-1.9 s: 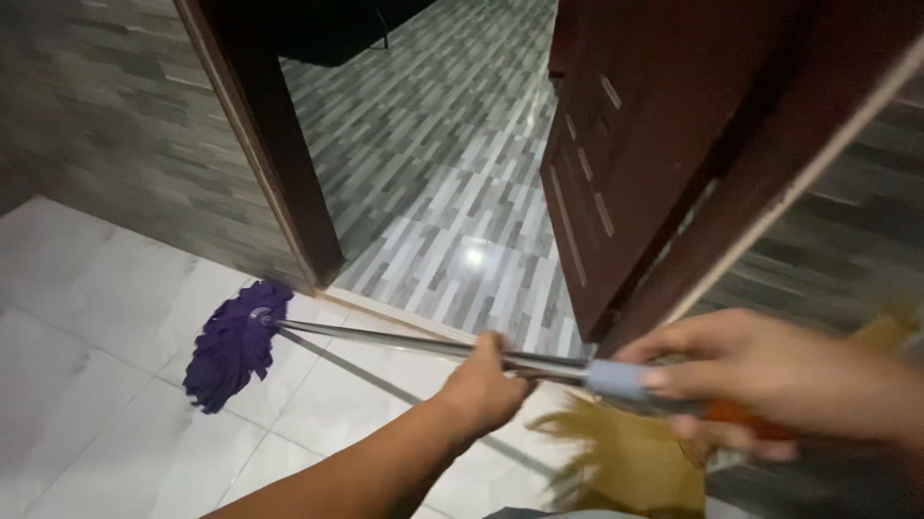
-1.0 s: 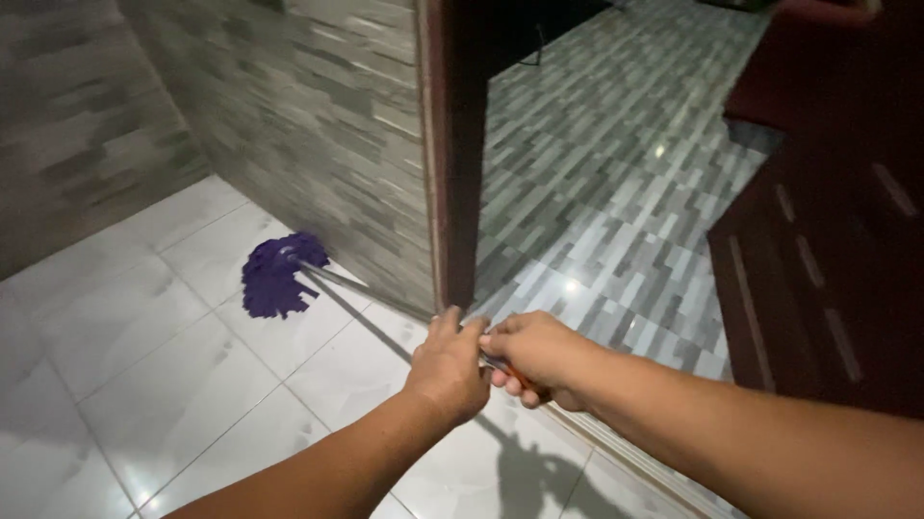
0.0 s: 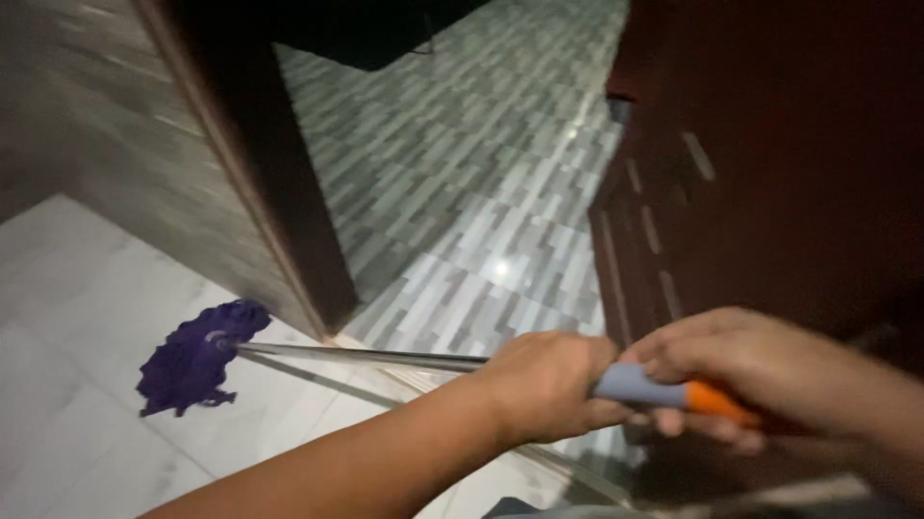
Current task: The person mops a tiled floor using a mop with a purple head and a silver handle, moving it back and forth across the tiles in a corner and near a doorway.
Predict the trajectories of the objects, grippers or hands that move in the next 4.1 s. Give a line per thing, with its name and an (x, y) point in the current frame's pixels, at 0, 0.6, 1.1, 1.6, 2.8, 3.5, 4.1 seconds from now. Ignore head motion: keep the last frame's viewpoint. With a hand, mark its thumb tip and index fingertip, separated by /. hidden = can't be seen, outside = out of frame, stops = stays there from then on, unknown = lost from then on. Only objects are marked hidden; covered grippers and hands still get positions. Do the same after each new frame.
mop with purple head and silver handle: (368, 356) (109, 309) (68, 288) (236, 324) (48, 287) (132, 314) (380, 378)
left hand: (630, 423)/(600, 387) (227, 370)/(191, 320) (156, 399)/(131, 349) (443, 348)/(453, 306) (127, 395)/(107, 345) (301, 344)/(300, 322) (717, 415)/(687, 366)
right hand: (650, 362)/(636, 393) (238, 306)/(242, 312) (200, 295)/(208, 304) (470, 306)/(469, 318) (185, 253)/(193, 264) (289, 329)/(305, 353) (746, 342)/(750, 362)

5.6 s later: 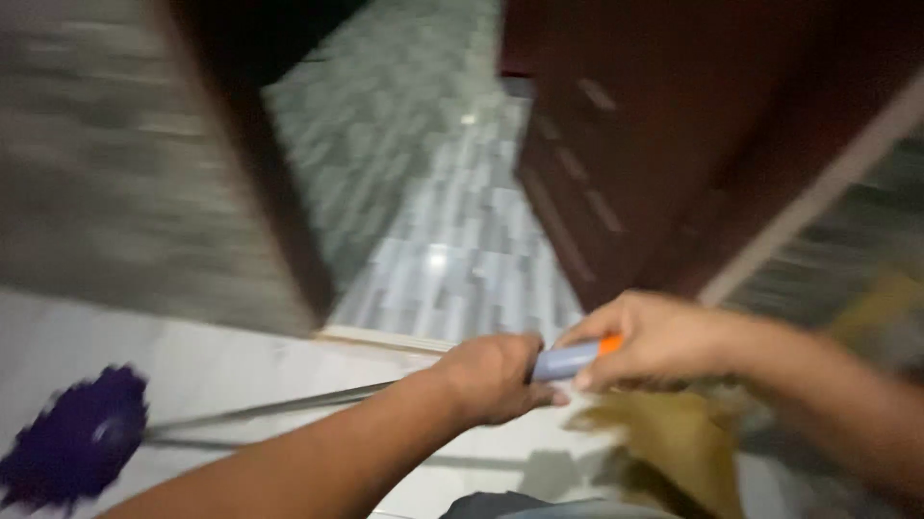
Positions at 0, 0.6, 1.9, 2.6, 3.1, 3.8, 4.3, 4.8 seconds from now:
mop with purple head and silver handle: (296, 405) (384, 406) outside (317, 490) outside outside (198, 410) outside
left hand: (568, 406)/(532, 369) (699, 394)/(669, 356) (453, 503)/(421, 457) (648, 423)/(616, 380) (141, 494)/(121, 457) (312, 425)/(300, 386) (465, 299)/(440, 281) (108, 432)/(92, 417)
right hand: (583, 388)/(559, 365) (719, 314)/(752, 354) outside/(415, 487) (666, 374)/(668, 366) (68, 491)/(103, 502) (316, 377)/(342, 395) (484, 253)/(487, 259) (20, 460)/(100, 444)

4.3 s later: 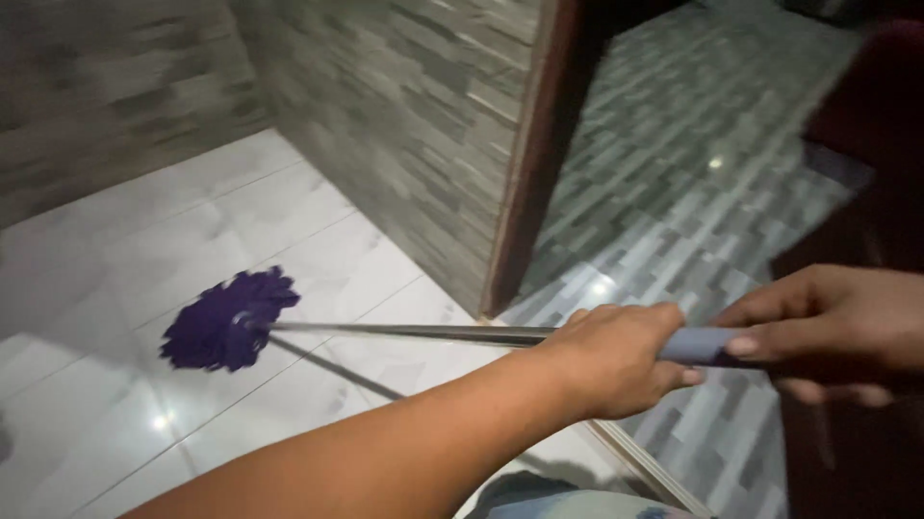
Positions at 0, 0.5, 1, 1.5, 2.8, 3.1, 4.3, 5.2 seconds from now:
mop with purple head and silver handle: (411, 330) (185, 304) (44, 211) (74, 269) outside outside (411, 260) (244, 136)
left hand: (695, 381)/(667, 345) (355, 310)/(349, 293) (113, 369)/(78, 307) (203, 327)/(181, 271) (90, 349)/(43, 292) (67, 353)/(37, 300) (555, 347)/(548, 322) (299, 212)/(299, 174)
right hand: (728, 344)/(716, 348) (324, 302)/(360, 319) (128, 190)/(145, 205) (214, 297)/(213, 294) (65, 238)/(85, 251) (59, 238)/(79, 250) (656, 356)/(645, 376) (340, 160)/(342, 171)

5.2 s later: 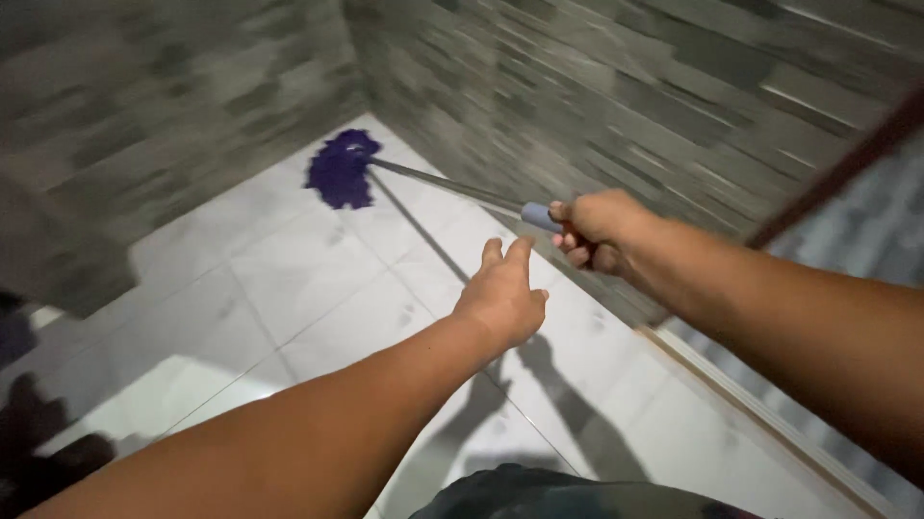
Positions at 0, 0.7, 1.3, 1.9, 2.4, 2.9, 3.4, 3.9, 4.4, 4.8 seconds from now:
mop with purple head and silver handle: (440, 183) (849, 425) (728, 324) (502, 143) (512, 178) (870, 392) (892, 439) (664, 472) outside outside
left hand: (541, 297)/(526, 240) outside outside/(917, 451) (564, 234)/(534, 174) (611, 256)/(620, 193) outside outside outside outside unknown
right hand: (556, 208)/(556, 221) outside outside (574, 149)/(566, 157) (638, 232)/(662, 265) outside outside outside unknown

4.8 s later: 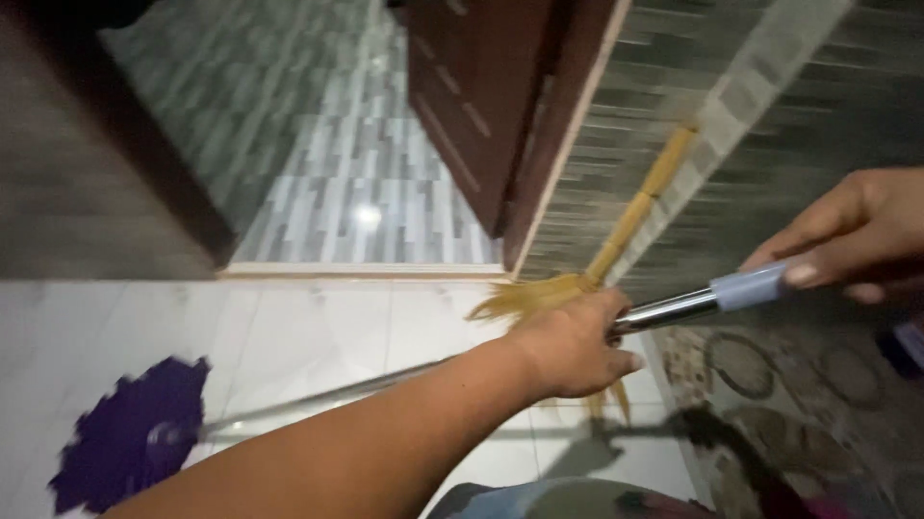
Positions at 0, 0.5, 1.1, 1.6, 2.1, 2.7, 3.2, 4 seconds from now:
mop with purple head and silver handle: (383, 382) outside outside (101, 465) (217, 417) outside outside outside
left hand: (628, 359)/(619, 308) (204, 396)/(172, 372) outside (419, 380)/(387, 346) (480, 319)/(466, 279) (46, 476)/(7, 463) (316, 375)/(272, 371) (428, 321)/(396, 305)
right hand: (777, 276)/(759, 266) (187, 364)/(217, 367) outside (412, 375)/(406, 348) (516, 248)/(531, 247) outside (312, 387)/(288, 381) (458, 273)/(411, 260)

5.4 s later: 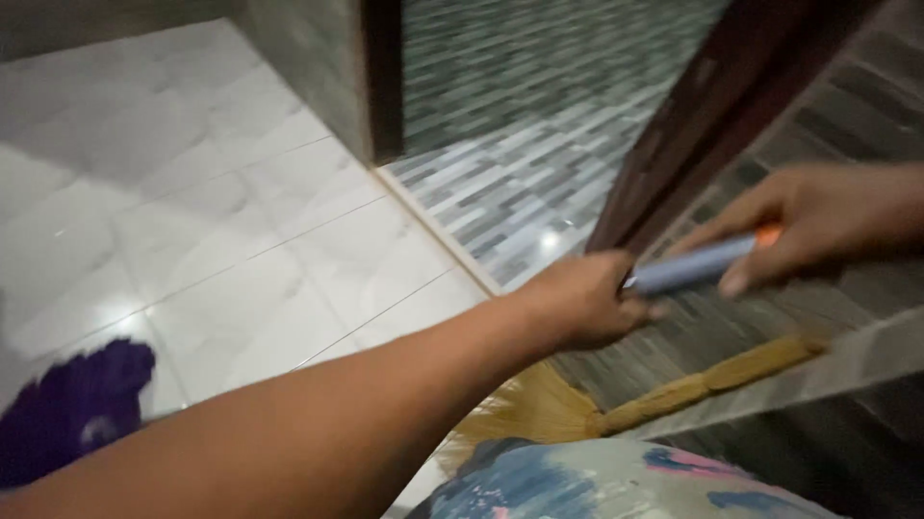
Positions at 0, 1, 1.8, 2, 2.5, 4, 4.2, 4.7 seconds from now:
mop with purple head and silver handle: (390, 353) outside (323, 324) (351, 337) (107, 293) (223, 234) (113, 259) outside
left hand: (663, 319)/(625, 293) (99, 322)/(87, 312) (569, 233)/(540, 221) (624, 238)/(589, 224) (325, 214)/(309, 207) (389, 144)/(375, 116) (292, 183)/(275, 183) (168, 275)/(144, 286)
right hand: (722, 295)/(690, 255) (61, 317)/(104, 296) (660, 178)/(651, 158) (710, 169)/(696, 146) (355, 168)/(374, 151) (442, 67)/(458, 66) (327, 115)/(350, 116) (180, 227)/(194, 232)

